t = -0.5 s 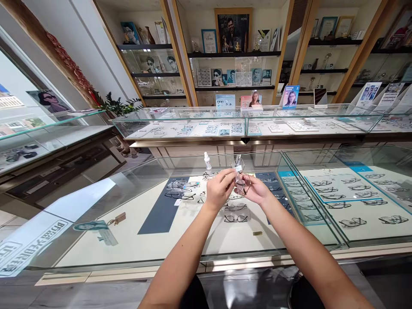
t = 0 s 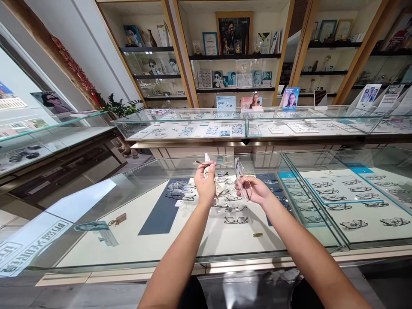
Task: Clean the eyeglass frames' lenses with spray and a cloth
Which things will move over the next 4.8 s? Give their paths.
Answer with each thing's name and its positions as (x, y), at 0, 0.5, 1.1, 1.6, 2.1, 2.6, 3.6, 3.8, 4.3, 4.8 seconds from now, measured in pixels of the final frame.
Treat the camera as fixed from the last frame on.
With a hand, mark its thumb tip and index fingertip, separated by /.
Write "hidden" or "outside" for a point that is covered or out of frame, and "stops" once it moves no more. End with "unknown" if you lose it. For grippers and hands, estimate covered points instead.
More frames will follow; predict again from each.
black half-rim eyeglasses: (241, 178) (238, 180) (239, 174) (245, 161) (257, 159) (261, 157) (262, 158) (263, 161) (245, 147) (238, 142)
small white spray bottle: (207, 160) (207, 160) (207, 160) (207, 160) (207, 160) (207, 160) (208, 133) (206, 141) (191, 138) (207, 144)
cream cleaning cloth: (210, 175) (217, 189) (221, 187) (221, 187) (220, 190) (206, 186) (201, 152) (193, 160) (187, 177) (211, 169)
left hand: (214, 164)/(214, 164) (217, 164)/(215, 164) (225, 165)/(229, 170) (226, 167)/(223, 171) (219, 162)/(224, 167) (191, 157)/(201, 163) (214, 130)/(212, 132) (211, 133)/(209, 142) (198, 143)/(199, 137) (195, 120)/(215, 145)
right hand: (241, 179)/(246, 182) (239, 182)/(241, 183) (245, 175)/(245, 177) (248, 168)/(249, 168) (263, 160)/(264, 162) (270, 158)/(271, 161) (270, 159)/(271, 161) (271, 160)/(271, 162) (244, 147)/(246, 146) (234, 141)/(237, 146)

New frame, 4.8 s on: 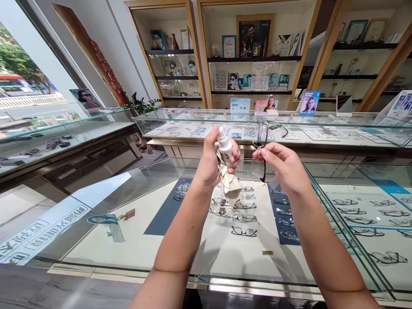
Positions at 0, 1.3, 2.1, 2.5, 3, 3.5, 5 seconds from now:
black half-rim eyeglasses: (262, 151) (264, 147) (266, 145) (265, 145) (265, 146) (266, 147) (270, 140)
small white spray bottle: (225, 149) (258, 138) (214, 157) (215, 160) stops
cream cleaning cloth: (228, 180) (228, 164) (205, 176) (207, 174) (211, 171) (218, 166) (261, 173)
left hand: (215, 122)/(234, 152) (246, 143)/(238, 152) (212, 161)/(210, 160) (213, 164)/(210, 163) (211, 165)/(204, 162) (221, 149)/(219, 142) (274, 158)/(269, 150)
right hand: (259, 150)/(260, 155) (266, 141)/(261, 146) (269, 140)/(264, 146) (268, 140)/(264, 147) (268, 141)/(263, 147) (267, 141)/(262, 149) (270, 140)/(268, 146)

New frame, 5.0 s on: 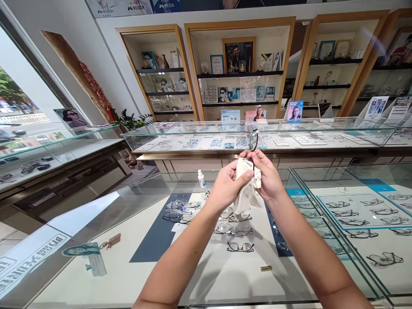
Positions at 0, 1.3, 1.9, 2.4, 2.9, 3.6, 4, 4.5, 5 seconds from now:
black half-rim eyeglasses: (252, 153) (253, 154) (256, 153) (238, 167) (238, 167) (241, 170) stops
cream cleaning cloth: (247, 186) (242, 186) (247, 183) (222, 178) (219, 178) (228, 177) (229, 182) (229, 183) (229, 179)
left hand: (256, 171)/(254, 162) (252, 166)/(251, 163) (240, 156)/(249, 164) (217, 147)/(224, 164) (218, 151)/(216, 165) (241, 167)/(234, 161) (230, 156)/(230, 167) (230, 154)/(228, 168) (236, 156)/(231, 165)
right hand: (251, 154)/(251, 159) (249, 157)/(248, 165) (255, 152)/(253, 160) (240, 167)/(241, 176) (238, 167)/(241, 175) (238, 170)/(240, 179) stops

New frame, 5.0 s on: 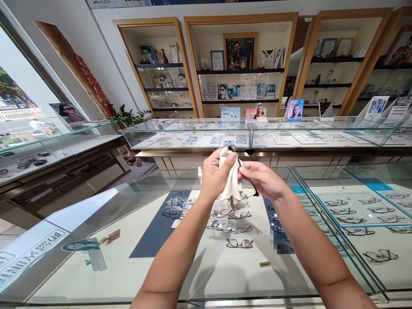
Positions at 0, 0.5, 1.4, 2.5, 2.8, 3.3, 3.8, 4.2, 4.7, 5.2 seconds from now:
black half-rim eyeglasses: (241, 170) (248, 160) (249, 167) (230, 146) (234, 147) (238, 144) (238, 145) (237, 145) (238, 144) (242, 144)
cream cleaning cloth: (230, 176) (214, 167) (217, 166) (195, 160) (198, 160) (200, 162) (201, 163) (201, 164) (201, 163) (203, 161)
left hand: (238, 153)/(232, 162) (211, 143)/(215, 145) (243, 173)/(233, 147) (224, 151)/(200, 139) (228, 153)/(203, 140) (229, 154)/(209, 138) (229, 155)/(210, 138) (228, 155)/(209, 138) (228, 154)/(210, 137) (230, 154)/(214, 139)
right hand: (239, 170)/(240, 179) (249, 158)/(250, 167) (253, 159)/(253, 171) (252, 163)/(261, 135) (253, 159)/(262, 138) (258, 155)/(265, 135) (259, 156)/(263, 134) (257, 156)/(259, 137) (258, 156)/(262, 136) (262, 154)/(270, 131)

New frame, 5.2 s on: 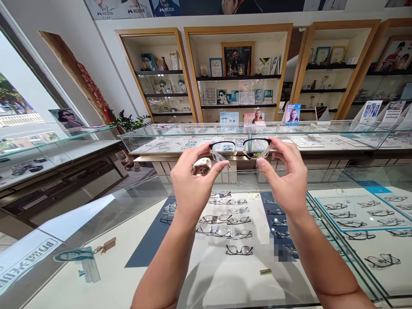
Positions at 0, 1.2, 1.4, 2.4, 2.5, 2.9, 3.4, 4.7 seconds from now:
cream cleaning cloth: (202, 166) (205, 168) (206, 168) (206, 168) (206, 168) (207, 170) (207, 171) (215, 178)
left hand: (228, 159)/(212, 145) (230, 160)/(213, 146) (232, 160)/(213, 146) (232, 159)/(212, 143) (233, 160)/(212, 143) (236, 164)/(213, 145) (236, 165)/(214, 145) (229, 162)/(207, 146)
right hand: (260, 159)/(266, 136) (260, 159)/(265, 138) (260, 159)/(263, 139) (264, 159)/(267, 139) (269, 157)/(268, 141) (279, 149)/(274, 143) (275, 148)/(273, 148) (271, 149)/(268, 149)

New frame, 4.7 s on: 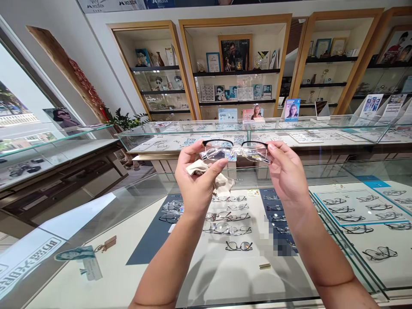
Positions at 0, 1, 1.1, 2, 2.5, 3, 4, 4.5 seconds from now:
black half-rim eyeglasses: (236, 151) (246, 153) (248, 152) (215, 205) (214, 205) (214, 198) stops
cream cleaning cloth: (211, 176) (226, 197) (224, 200) (149, 224) (152, 223) (153, 224) (154, 225) (151, 224)
thin-rimmed eyeglasses: hidden hidden hidden hidden hidden hidden (215, 193) (244, 191)
left hand: (225, 160)/(202, 144) (237, 152)/(243, 170) (238, 153)/(239, 172) (152, 220)/(152, 227) (154, 220)/(156, 223) (156, 220)/(157, 222) (155, 220)/(160, 223) (153, 220)/(156, 224)
right hand: (268, 145)/(266, 145) (247, 164)/(247, 164) (248, 163)/(249, 163) (218, 210)/(219, 210) (219, 209)/(221, 215) (219, 195)/(221, 198) (222, 193)/(221, 194) (245, 192)/(244, 192)

